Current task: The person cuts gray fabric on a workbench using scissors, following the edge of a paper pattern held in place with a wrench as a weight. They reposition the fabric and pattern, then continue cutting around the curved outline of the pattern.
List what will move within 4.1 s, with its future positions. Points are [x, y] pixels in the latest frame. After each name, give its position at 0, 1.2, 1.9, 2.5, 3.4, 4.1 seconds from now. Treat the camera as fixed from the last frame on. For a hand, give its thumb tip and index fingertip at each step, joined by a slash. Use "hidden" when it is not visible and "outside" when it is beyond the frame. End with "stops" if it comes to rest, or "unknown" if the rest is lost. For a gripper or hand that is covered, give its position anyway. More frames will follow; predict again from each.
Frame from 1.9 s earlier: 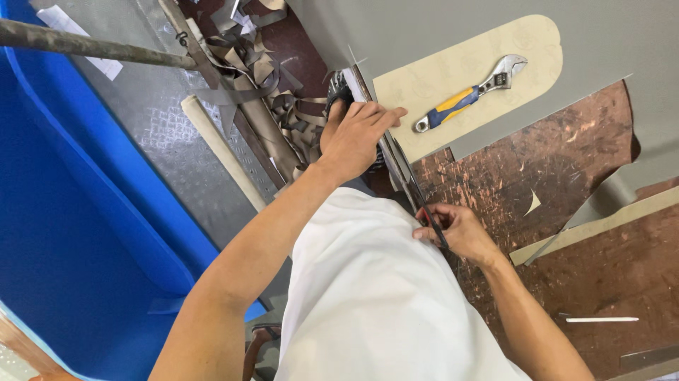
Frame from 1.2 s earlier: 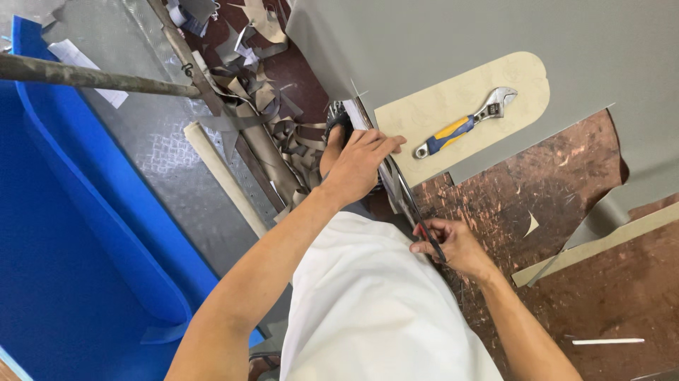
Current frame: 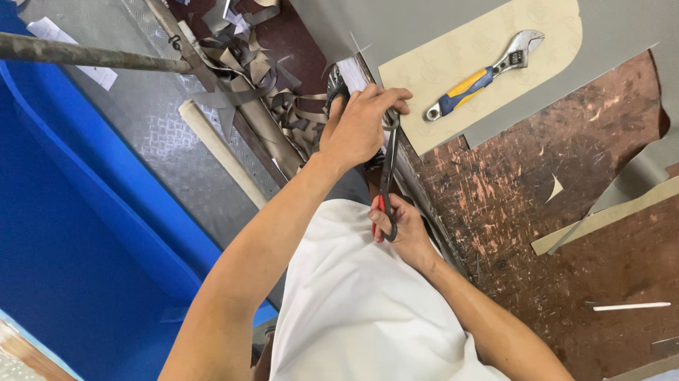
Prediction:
black scissors with red-trimmed handles: [388, 173] [461, 140] [465, 140] [431, 162] [420, 164] [413, 154]
large gray fabric sheet: [435, 21] outside [450, 8] [450, 7] [446, 3] [442, 1]
left hand: [373, 125]/[407, 98] [397, 118]/[400, 102] [396, 122]/[400, 106] [401, 132]/[404, 95] [390, 138]/[402, 85] [367, 105]/[395, 72]
right hand: [369, 213]/[371, 213] [491, 180]/[487, 171] [487, 182]/[492, 166] [440, 212]/[441, 202] [418, 212]/[425, 200] [410, 200]/[413, 190]

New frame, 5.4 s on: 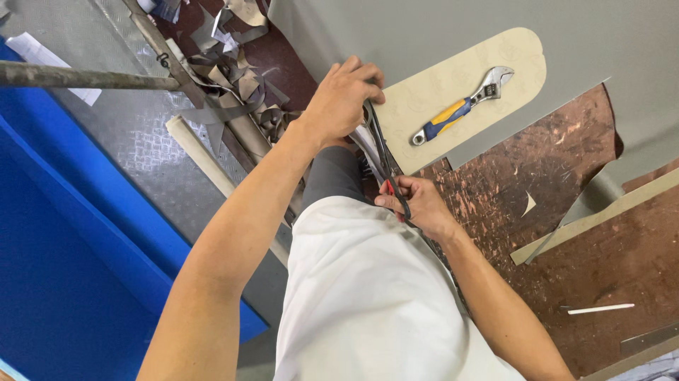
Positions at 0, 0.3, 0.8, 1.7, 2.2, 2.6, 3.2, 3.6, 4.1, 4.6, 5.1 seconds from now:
black scissors with red-trimmed handles: [384, 161] [381, 154] [376, 191] [350, 195] [353, 193] [351, 192] [354, 191] [356, 189] [362, 186] [373, 181] [391, 170]
large gray fabric sheet: [435, 26] [440, 16] outside outside stops
left hand: [360, 108]/[381, 102] [352, 102]/[378, 102] [343, 84]/[369, 88] [466, 111]/[503, 80] [466, 101]/[505, 78] stops
right hand: [376, 200]/[381, 196] [372, 200]/[379, 194] [362, 236]/[372, 226] [307, 202]/[320, 199] [309, 204]/[321, 201] [305, 199]/[319, 201] [309, 198]/[320, 199] [310, 196]/[323, 199] [320, 189]/[333, 193] [333, 180]/[345, 185] [351, 168]/[362, 174]

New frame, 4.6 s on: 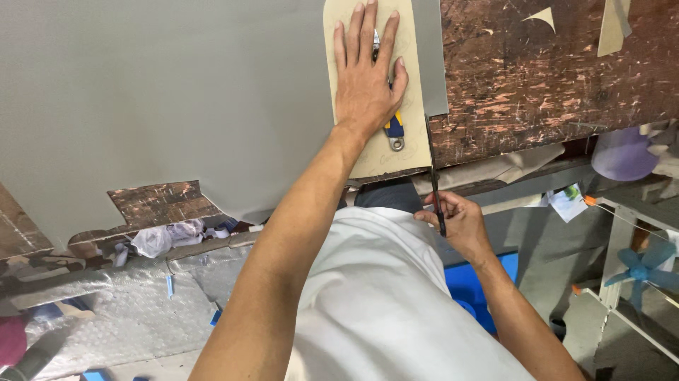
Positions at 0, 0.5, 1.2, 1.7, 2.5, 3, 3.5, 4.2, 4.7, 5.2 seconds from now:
black scissors with red-trimmed handles: [434, 176] [432, 158] [431, 141] [430, 124] [426, 87] [430, 69] [448, 50] [475, 3] outside outside
left hand: [398, 61]/[393, 11] [399, 61]/[394, 11] [399, 59]/[396, 7] [399, 58]/[394, 6] [398, 55]/[393, 5] [401, 54]/[392, 0] [415, 40]/outside [422, 31]/outside [417, 24]/outside [416, 20]/outside
right hand: [416, 216]/[426, 203] [413, 200]/[423, 187] [412, 184]/[419, 171] [411, 168]/[417, 151] [405, 133]/[412, 123] [411, 120]/[418, 107] [441, 103]/[446, 93] [493, 60]/[490, 45] [521, 21]/[513, 9] outside

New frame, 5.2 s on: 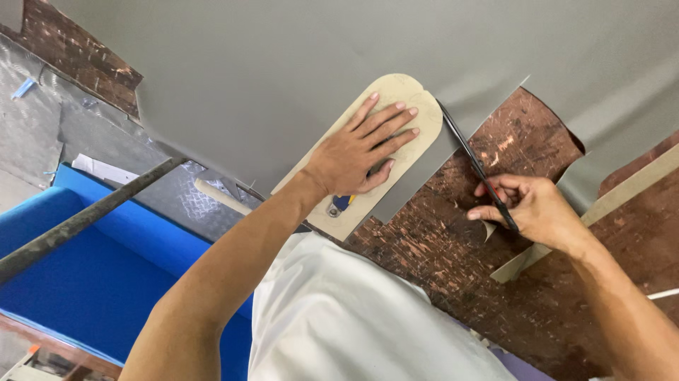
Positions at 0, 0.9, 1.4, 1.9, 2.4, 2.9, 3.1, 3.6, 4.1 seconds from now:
black scissors with red-trimmed handles: [475, 165] [501, 129] [506, 118] [453, 160] [451, 162] [481, 130] [482, 117] [492, 88] [509, 82]
right hand: [476, 217]/[481, 199] [525, 181]/[530, 161] [535, 168]/[532, 142] [449, 211]/[446, 194] [447, 210]/[446, 196] [490, 179]/[503, 163] [496, 169]/[507, 150] [533, 140]/[533, 110] [551, 131]/[557, 94]

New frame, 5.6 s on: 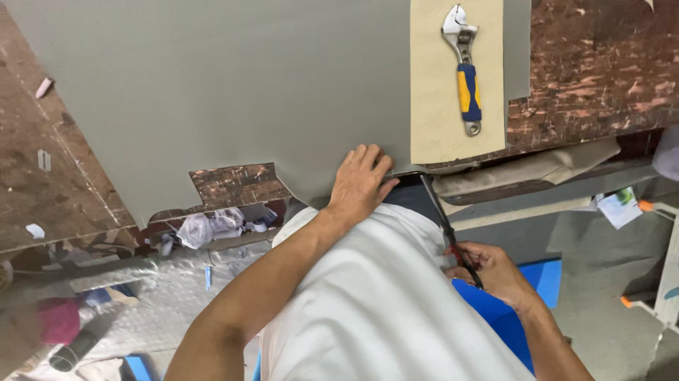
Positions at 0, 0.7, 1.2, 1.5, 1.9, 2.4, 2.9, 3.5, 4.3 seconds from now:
black scissors with red-trimmed handles: [447, 230] [418, 219] [416, 217] [412, 215] [410, 204] [411, 188] [411, 169] [410, 146] [409, 100]
large gray fabric sheet: [249, 79] [244, 87] [241, 90] [242, 85] [243, 80] [238, 74] [237, 61] [237, 36] [231, 27]
left hand: [396, 182]/[390, 166] [394, 185]/[390, 170] [392, 184]/[388, 170] [393, 185]/[389, 171] [393, 185]/[390, 171] [391, 184]/[390, 169] [387, 184]/[390, 167] [379, 186]/[387, 164] [375, 176]/[380, 158]
right hand: [449, 272]/[447, 254] [408, 254]/[410, 239] [404, 252]/[407, 242] [398, 250]/[402, 240] [394, 241]/[400, 231] [392, 225]/[399, 216] [391, 207]/[399, 200] [389, 187]/[398, 179] [388, 142]/[395, 137]

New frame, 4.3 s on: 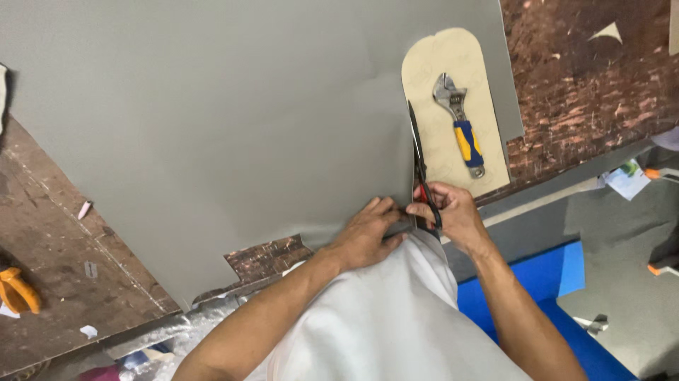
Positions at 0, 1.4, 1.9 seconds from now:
black scissors with red-trimmed handles: [420, 166] [399, 136] [385, 129]
large gray fabric sheet: [244, 122] [241, 106] [238, 105]
left hand: [402, 239]/[403, 219] [378, 220]/[386, 198] [376, 221]/[381, 211]
right hand: [408, 207]/[413, 199] [378, 176]/[384, 171] [362, 162]/[366, 161]

